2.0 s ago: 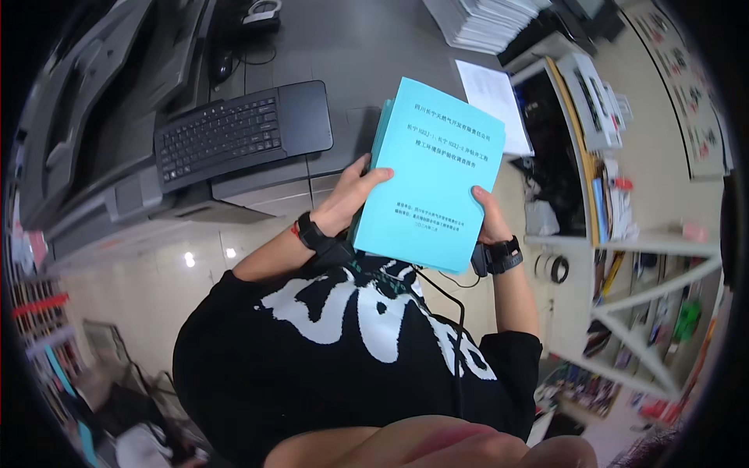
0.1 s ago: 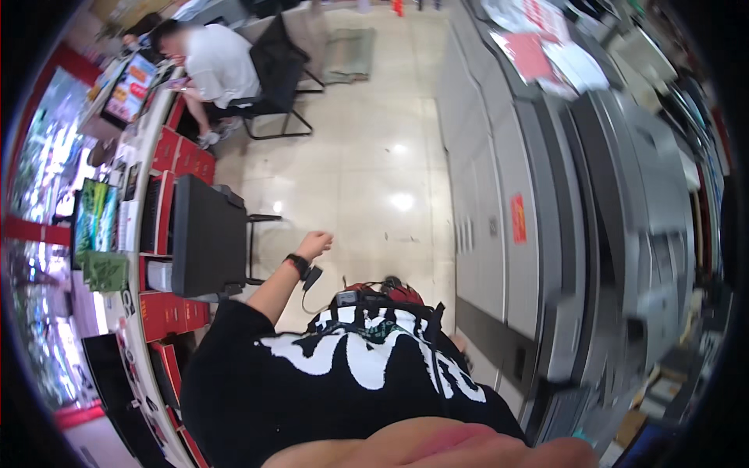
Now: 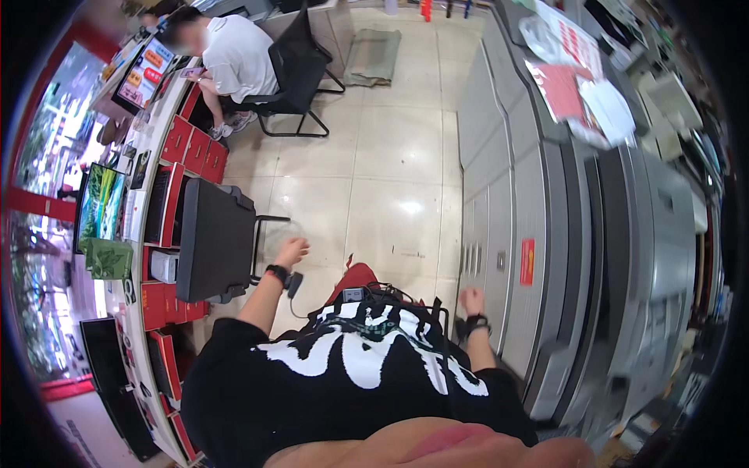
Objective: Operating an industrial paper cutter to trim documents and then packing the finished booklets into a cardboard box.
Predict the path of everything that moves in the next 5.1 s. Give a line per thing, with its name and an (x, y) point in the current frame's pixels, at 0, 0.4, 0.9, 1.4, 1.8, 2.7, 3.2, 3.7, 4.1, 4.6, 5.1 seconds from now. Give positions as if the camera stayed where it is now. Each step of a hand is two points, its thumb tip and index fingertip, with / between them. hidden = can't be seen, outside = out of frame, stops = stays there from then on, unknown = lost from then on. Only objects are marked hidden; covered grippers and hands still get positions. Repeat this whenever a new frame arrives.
stack of turquoise booklets with five-line title: hidden hidden hidden hidden hidden (715, 167) (715, 167) (714, 167) (714, 162) (697, 122) (654, 68)
left hand: (306, 243)/(310, 245) (317, 162)/(323, 166) (371, 40)/(369, 45) outside outside (618, 56)/(619, 60) (659, 83)/(659, 87) (688, 125)/(688, 130) (692, 141)/(691, 144) (698, 141)/(693, 134) (659, 77)/(654, 79)
right hand: (468, 292)/(469, 294) (462, 131)/(462, 129) (450, 25)/(450, 28) (499, 14)/(500, 17) (533, 29)/(532, 31) (615, 75)/(615, 77) (700, 138)/(700, 144) (713, 166)/(710, 175) (710, 155)/(708, 163) (692, 112)/(692, 119) (648, 64)/(644, 65)

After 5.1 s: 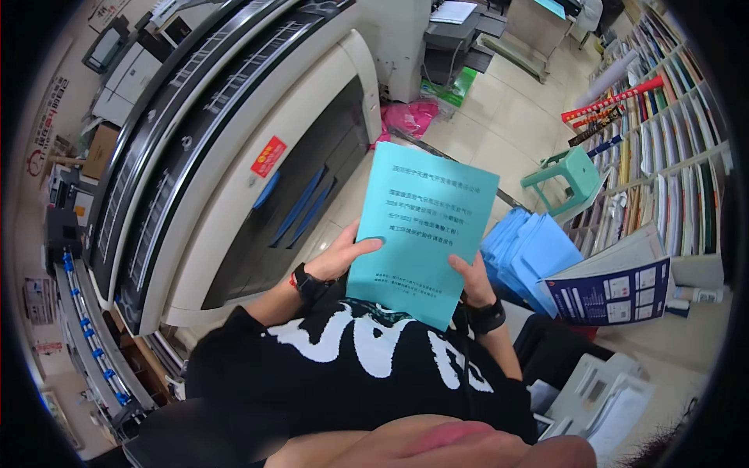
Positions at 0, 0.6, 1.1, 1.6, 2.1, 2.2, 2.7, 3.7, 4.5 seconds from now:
stack of turquoise booklets with five-line title: (421, 232) (564, 121) (570, 43) outside outside outside outside outside outside
left hand: (382, 243)/(387, 215) (554, 110)/(552, 111) (561, 38)/(554, 40) outside outside outside outside outside outside
right hand: (449, 260)/(448, 233) (576, 149)/(574, 150) (583, 58)/(581, 60) outside outside outside outside outside outside

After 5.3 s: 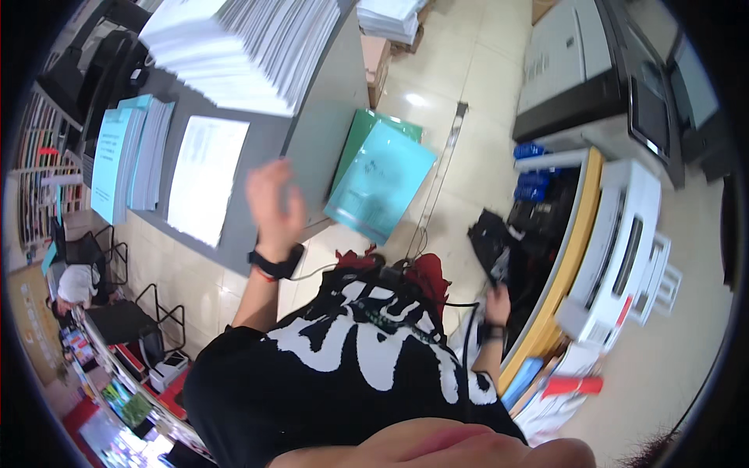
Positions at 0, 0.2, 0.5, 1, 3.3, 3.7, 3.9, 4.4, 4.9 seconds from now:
left hand: (295, 190)/(290, 174) (392, 159)/(391, 146) (430, 138)/(424, 136) (450, 49)/(444, 53) outside outside outside outside outside
right hand: (491, 292)/(496, 285) (509, 311)/(510, 311) (540, 196)/(536, 198) (550, 89)/(548, 93) outside outside outside outside outside

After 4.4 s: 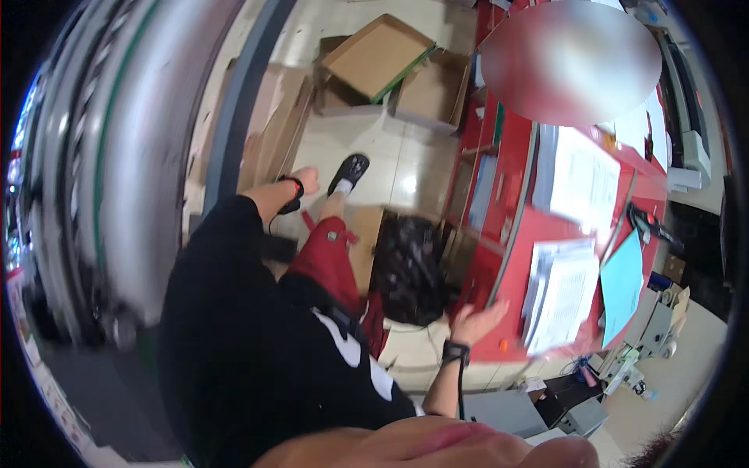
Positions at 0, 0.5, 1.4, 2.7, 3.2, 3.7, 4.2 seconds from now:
open white cardboard box with brown interior: (346, 94) (323, 94) (316, 323) (200, 328) (139, 294) (89, 265) (65, 256)
left hand: (315, 182)/(313, 176) (345, 123)/(344, 125) (276, 337)/(257, 326) (189, 326)/(195, 338) (71, 363)/(70, 376) unknown
right hand: (474, 310)/(501, 299) (470, 325)/(509, 332) (469, 319)/(486, 299) (189, 274)/(194, 279) (120, 267)/(120, 268) (88, 245)/(85, 241) (62, 245)/(63, 236)

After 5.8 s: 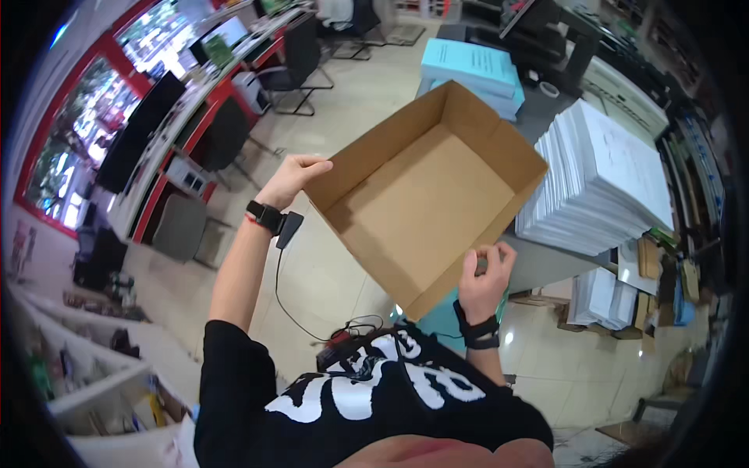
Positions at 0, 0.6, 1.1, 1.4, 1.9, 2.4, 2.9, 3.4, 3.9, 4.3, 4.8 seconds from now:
thick stack of turquoise booklets with three-line title: (497, 105) (497, 105) (497, 105) (497, 105) (497, 105) (497, 105) (497, 105) (497, 105) (497, 105) (479, 108) (480, 111)
stack of turquoise booklets with five-line title: (468, 66) (468, 66) (462, 68) (438, 53) (399, 21) (383, 58) (397, 87) (429, 144) (429, 113) stops
open white cardboard box with brown interior: (427, 197) (422, 143) (422, 143) (422, 143) (422, 143) (416, 147) (403, 162) (423, 186) (446, 186) stops
left hand: (331, 167)/(332, 170) (390, 77)/(392, 91) (450, 58)/(453, 79) (426, 56)/(433, 71) (400, 27)/(410, 41) (391, 102)/(411, 98) (444, 85)/(456, 81) (414, 95)/(424, 99) (433, 72)/(439, 76) (491, 88)/(496, 89) (492, 73)/(497, 87)
right hand: (465, 263)/(472, 262) (426, 206)/(453, 209) (308, 157)/(324, 157) (338, 79)/(359, 89) (389, 48)/(398, 58) (347, 86)/(362, 98) (370, 127)/(383, 144) (419, 188)/(426, 200) (458, 174)/(455, 191) (490, 93)/(505, 114) (491, 102)/(495, 130)

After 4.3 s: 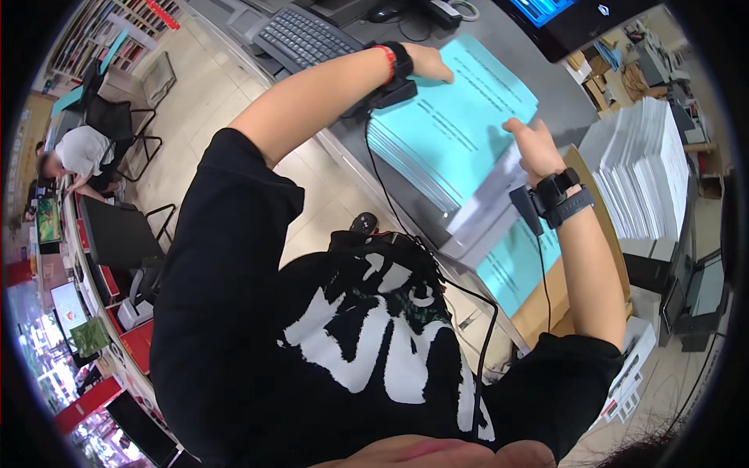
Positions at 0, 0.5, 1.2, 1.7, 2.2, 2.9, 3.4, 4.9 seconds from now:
thick stack of turquoise booklets with three-line title: (454, 119) (445, 115) (452, 115) (564, 315) (599, 333) (584, 318) (574, 312) (566, 304)
left hand: (451, 80)/(430, 63) (472, 74)/(450, 69) (465, 70)/(466, 76) (562, 239)/(569, 223) (601, 288)/(589, 280) (565, 285)/(553, 275) (565, 297)/(558, 280) (562, 278)/(541, 259)
right hand: (509, 122)/(519, 122) (491, 118)/(499, 136) (506, 111)/(500, 132) (611, 242)/(558, 192) (615, 326)/(615, 310) (600, 330)/(609, 310) (586, 331)/(587, 314) (586, 331)/(587, 314)

